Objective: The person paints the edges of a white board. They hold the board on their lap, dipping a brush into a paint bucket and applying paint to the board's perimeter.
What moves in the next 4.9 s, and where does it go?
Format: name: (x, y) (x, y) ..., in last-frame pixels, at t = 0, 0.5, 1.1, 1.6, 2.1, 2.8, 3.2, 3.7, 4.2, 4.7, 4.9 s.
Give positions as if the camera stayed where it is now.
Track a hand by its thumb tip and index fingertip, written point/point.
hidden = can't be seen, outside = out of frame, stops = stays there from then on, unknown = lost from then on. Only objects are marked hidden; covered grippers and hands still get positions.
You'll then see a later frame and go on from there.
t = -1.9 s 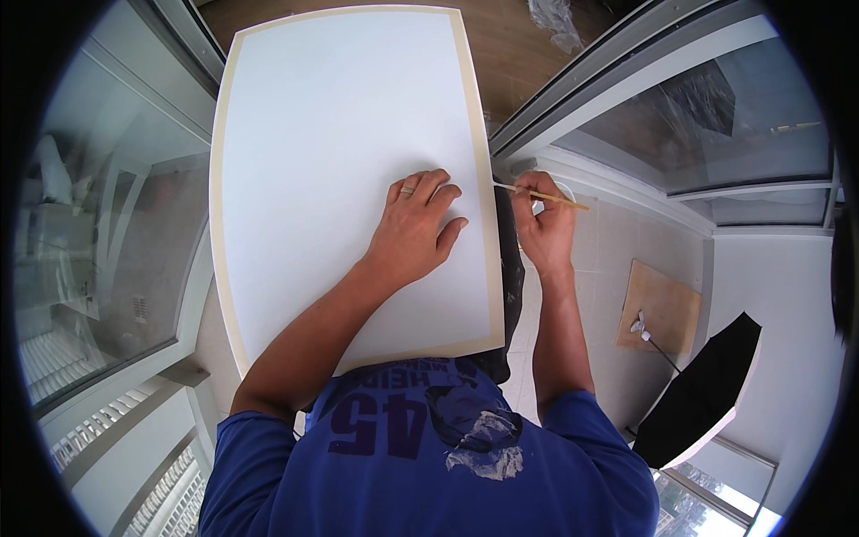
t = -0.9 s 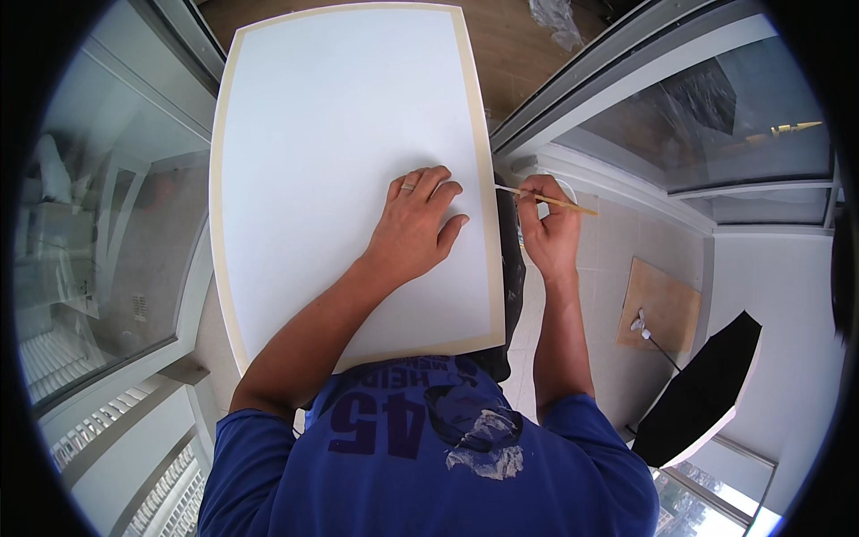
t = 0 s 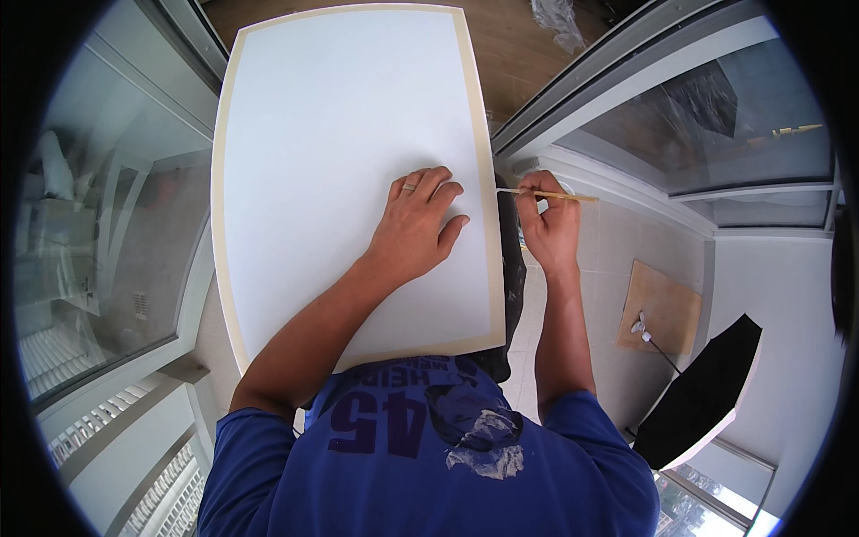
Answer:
thin wooden paintbrush: (548, 195) (547, 202) (549, 201) (548, 194) (545, 175) (542, 176) (545, 178) (546, 193) (543, 181) (547, 199) (547, 193)
right hand: (527, 192)/(524, 188) (528, 199)/(524, 195) (527, 198)/(524, 193) (527, 191)/(524, 188) (525, 169)/(521, 167) (524, 172)/(520, 167) (525, 174)/(521, 169) (526, 189)/(521, 187) (523, 176)/(519, 171) (525, 196)/(521, 192) (526, 190)/(522, 186)

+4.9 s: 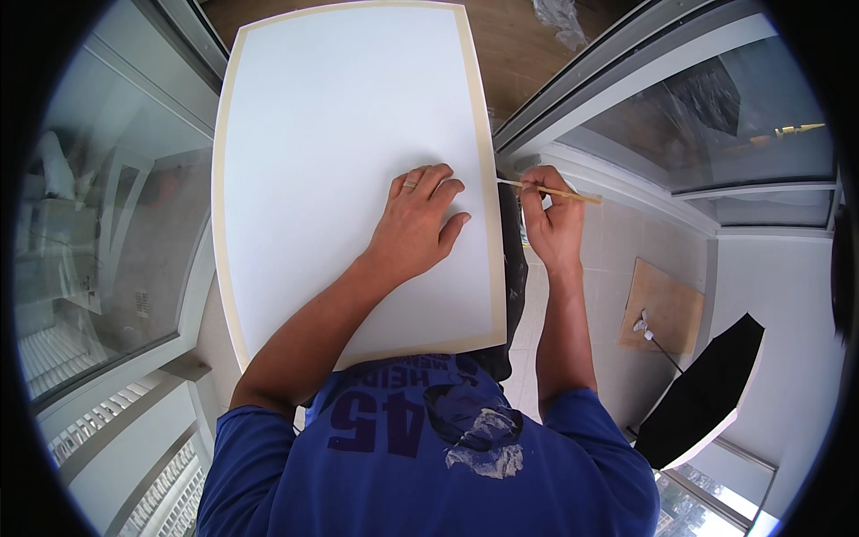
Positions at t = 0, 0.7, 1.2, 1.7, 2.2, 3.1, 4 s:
thin wooden paintbrush: (549, 191) (548, 185) (549, 197) (553, 193) (516, 179) (528, 219) (534, 220)
white board with taped edges: (354, 180) (355, 181) (354, 180) (369, 170) (375, 169) (379, 167) (383, 163)
left hand: (459, 216)/(458, 190) (459, 217)/(459, 189) (459, 216)/(459, 190) (448, 215)/(448, 189) (444, 213)/(443, 186) stops
right hand: (527, 187)/(524, 183) (528, 183)/(525, 182) (528, 193)/(526, 191) (542, 172)/(529, 161) (517, 159)/(500, 141) (528, 202)/(516, 180) (534, 209)/(529, 213)

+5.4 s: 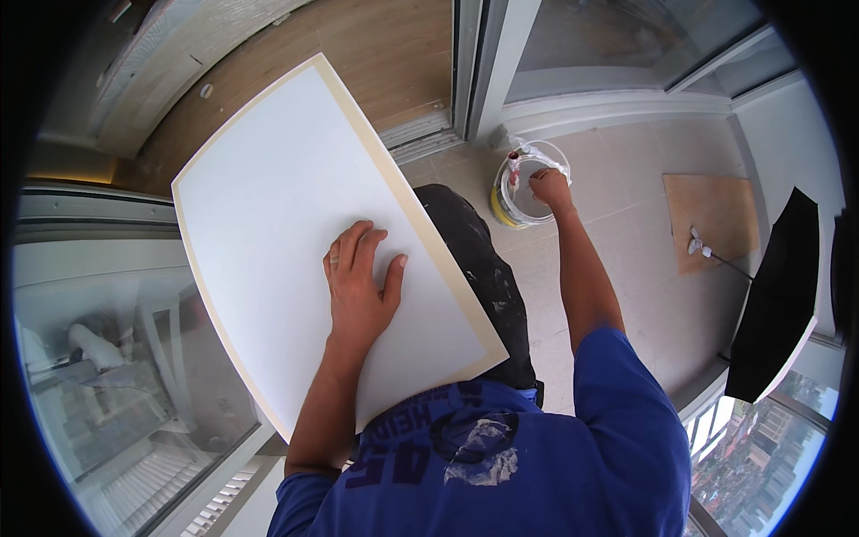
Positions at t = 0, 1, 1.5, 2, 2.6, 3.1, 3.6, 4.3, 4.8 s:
thin wooden paintbrush: (538, 180) (579, 219) (564, 210) (509, 220) (499, 214) (505, 215) (498, 208) (501, 212) (504, 214)
white board with taped edges: (315, 244) (309, 260) (310, 266) stops
right hand: (531, 177)/(531, 181) (572, 213)/(568, 210) (537, 205)/(529, 198) (488, 220)/(478, 214) (481, 216)/(471, 213) (485, 220)/(476, 216) (477, 212)/(468, 209) (481, 216)/(473, 214) (483, 222)/(476, 221)

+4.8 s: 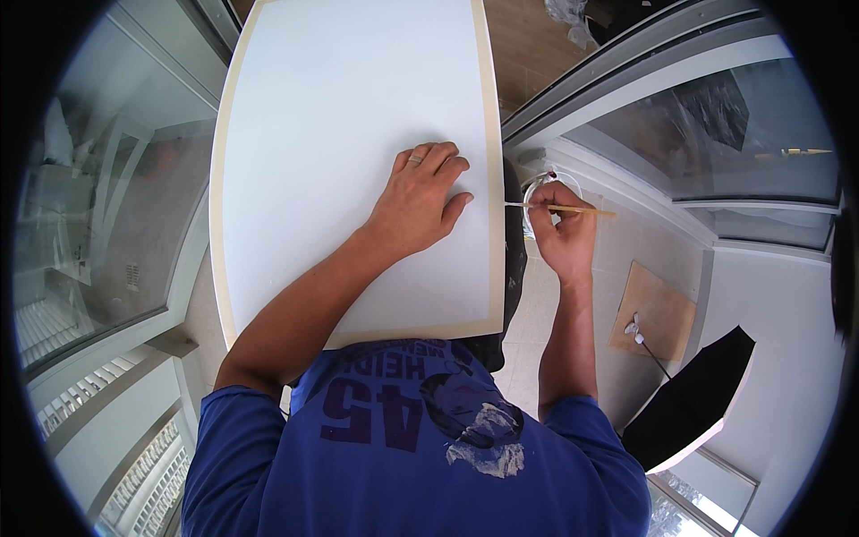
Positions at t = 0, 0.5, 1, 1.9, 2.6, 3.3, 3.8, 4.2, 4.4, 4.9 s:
thin wooden paintbrush: (560, 208) (555, 194) (556, 195) (555, 191) (555, 195) (571, 191) (535, 188) (534, 194) (535, 198) (540, 223)
white board with taped edges: (356, 157) (356, 157) (357, 157) (356, 157) (357, 157) (362, 155) (379, 149) (378, 149) (378, 149) (373, 144)
right hand: (539, 205)/(534, 201) (535, 187)/(531, 181) (537, 189)/(533, 183) (536, 184)/(530, 181) (537, 188)/(533, 183) (564, 175)/(549, 163) (534, 172)/(521, 151) (537, 184)/(520, 162) (535, 189)/(520, 169) (544, 214)/(529, 191)

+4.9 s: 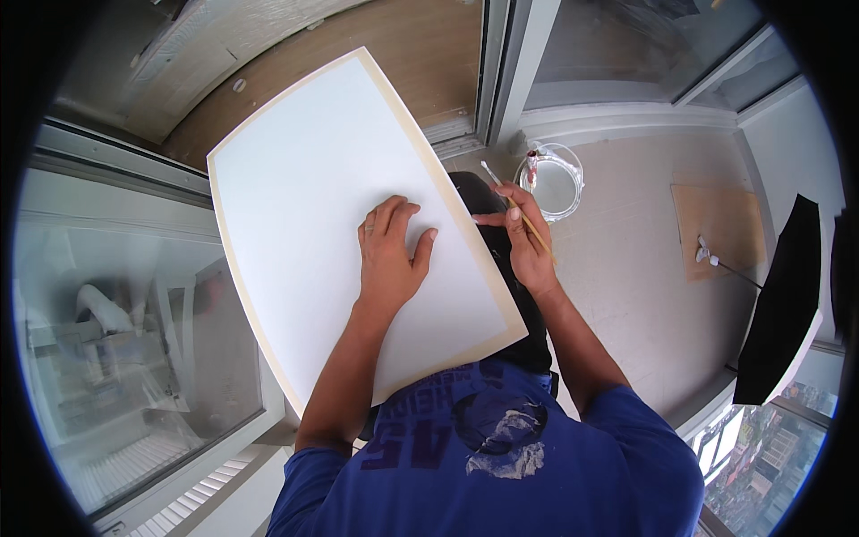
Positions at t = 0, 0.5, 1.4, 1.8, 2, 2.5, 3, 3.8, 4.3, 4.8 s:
thin wooden paintbrush: (519, 213) (525, 190) (579, 184) (557, 187) (549, 192) (557, 188) (567, 183) (602, 205) (553, 207) (535, 201)
right hand: (515, 205)/(497, 189) (524, 192)/(517, 181) (567, 173)/(563, 174) (548, 180)/(547, 184) (539, 186)/(539, 192) (539, 193)/(539, 200) (556, 183)/(556, 185) (592, 205)/(592, 200) (534, 205)/(529, 202) (511, 207)/(505, 203)

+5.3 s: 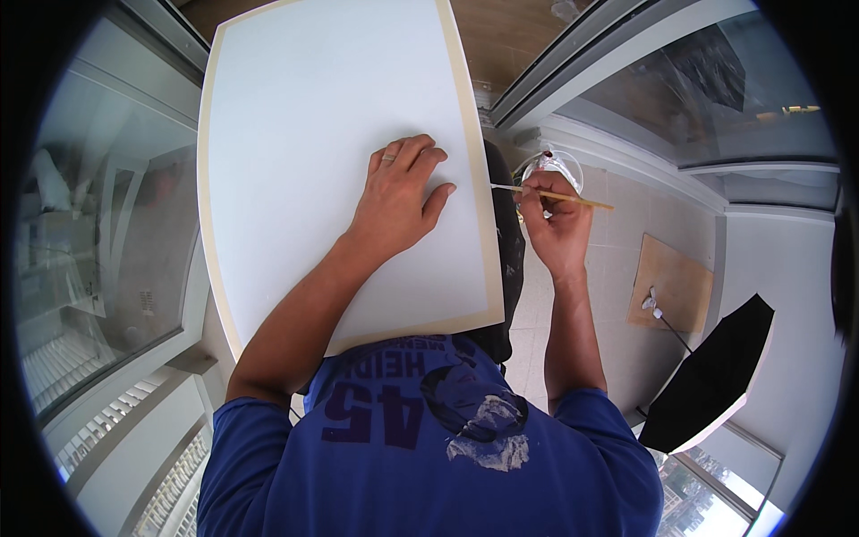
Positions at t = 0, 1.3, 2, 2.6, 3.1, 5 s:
right hand: (525, 190)/(524, 185) (524, 193)/(522, 189) (525, 193)/(523, 188) (526, 189)/(524, 187) (525, 206)/(522, 204) (524, 200)/(521, 198)

